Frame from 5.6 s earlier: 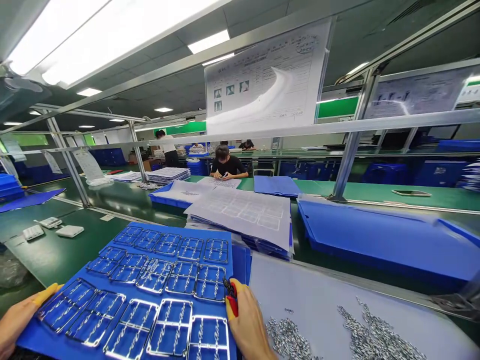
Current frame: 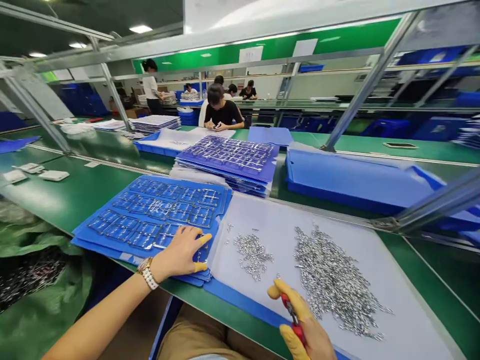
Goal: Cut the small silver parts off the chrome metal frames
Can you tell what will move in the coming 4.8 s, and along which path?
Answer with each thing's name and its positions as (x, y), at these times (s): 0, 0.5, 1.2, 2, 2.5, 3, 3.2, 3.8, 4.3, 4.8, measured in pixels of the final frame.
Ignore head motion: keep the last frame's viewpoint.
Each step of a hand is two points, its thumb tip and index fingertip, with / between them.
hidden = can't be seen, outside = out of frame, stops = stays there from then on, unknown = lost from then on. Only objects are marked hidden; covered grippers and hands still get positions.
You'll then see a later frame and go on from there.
red-handled cutters: (293, 320) (293, 328) (257, 241) (252, 233) (260, 229) (259, 229) (258, 228) (270, 239) stops
chrome metal frame: (171, 237) (220, 220) (244, 222) (246, 222) (248, 227) (249, 227) (249, 227) (250, 231) stops
left hand: (204, 266)/(213, 236) (211, 197)/(228, 195) (239, 202)/(255, 206) (244, 204)/(257, 208) (246, 205)/(260, 212) (248, 207)/(260, 213) (247, 208)/(259, 215) (246, 210)/(266, 221) stops
right hand: (286, 321)/(280, 284) (291, 327)/(284, 292) (258, 241)/(256, 223) (257, 233)/(255, 224) (264, 226)/(263, 215) (263, 225)/(262, 216) (265, 225)/(261, 218) (275, 237)/(273, 226) stops

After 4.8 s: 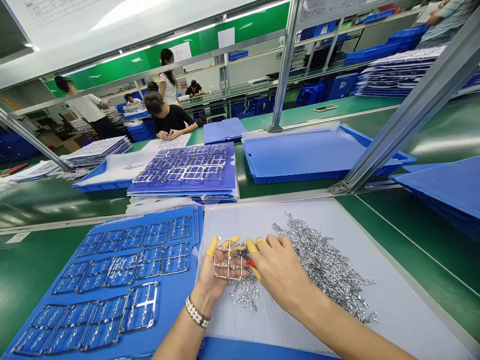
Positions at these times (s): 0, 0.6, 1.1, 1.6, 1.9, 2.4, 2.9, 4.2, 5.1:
red-handled cutters: (249, 262) (243, 272) (256, 250) (230, 273) (226, 288) (241, 275) (239, 263) (239, 258) (244, 254)
left hand: (218, 236)/(239, 238) (218, 236)/(236, 236) (242, 261)/(231, 233) (214, 239)/(220, 228) (206, 234)/(224, 230) (204, 234)/(223, 230) (209, 235)/(225, 228) (209, 237)/(229, 231) (213, 241)/(232, 234)
right hand: (256, 256)/(251, 245) (255, 270)/(247, 261) (247, 255)/(247, 251) (239, 265)/(226, 255) (229, 282)/(215, 265) (238, 274)/(229, 255) (239, 264)/(235, 251) (242, 259)/(240, 249) (244, 256)/(248, 252)

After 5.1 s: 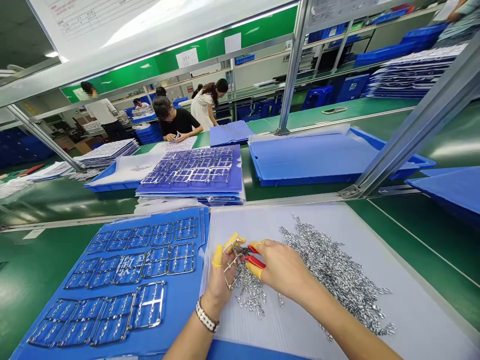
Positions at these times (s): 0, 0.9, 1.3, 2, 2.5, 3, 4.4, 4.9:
red-handled cutters: (251, 257) (256, 261) (256, 270) (253, 270) (285, 280) (272, 274) (275, 295) (276, 296)
chrome metal frame: (234, 263) (233, 263) (232, 263) (231, 262) (223, 269) (234, 351) (180, 310) (180, 310)
left hand: (220, 243)/(239, 236) (215, 239)/(234, 235) (215, 240)/(235, 235) (215, 242)/(232, 235) (209, 245)/(230, 237) outside/(247, 308) (240, 305)/(239, 297) (238, 299)/(242, 292)
right hand: (252, 259)/(256, 256) (259, 265)/(258, 256) (261, 274)/(259, 264) (259, 273)/(259, 268) (281, 279)/(273, 265) (268, 277)/(265, 265) (268, 297)/(264, 275) (270, 298)/(265, 276)

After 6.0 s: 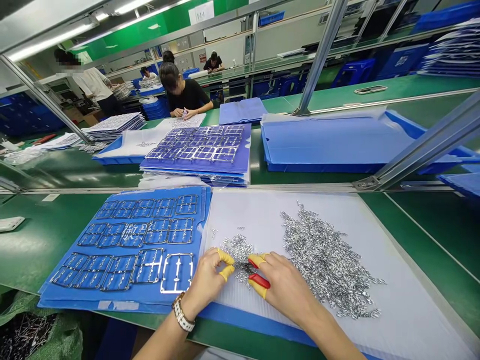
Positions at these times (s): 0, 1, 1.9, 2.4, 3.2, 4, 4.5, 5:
red-handled cutters: (254, 273) (265, 267) (271, 272) (267, 274) (269, 276) (264, 264) (268, 259) (258, 260)
small silver part: hidden hidden hidden hidden hidden (252, 263) (244, 252) (250, 260)
left hand: (231, 265)/(234, 265) (226, 266)/(229, 266) (230, 270)/(235, 272) (232, 283)/(237, 281) (232, 271)/(236, 276) (252, 271)/(253, 273) (243, 248)/(245, 251) (247, 264)/(252, 262)
right hand: (255, 276)/(248, 259) (266, 271)/(260, 254) (270, 275)/(265, 258) (265, 276)/(261, 258) (265, 276)/(261, 257) (259, 268)/(253, 252) (255, 259)/(257, 243) (256, 265)/(248, 244)

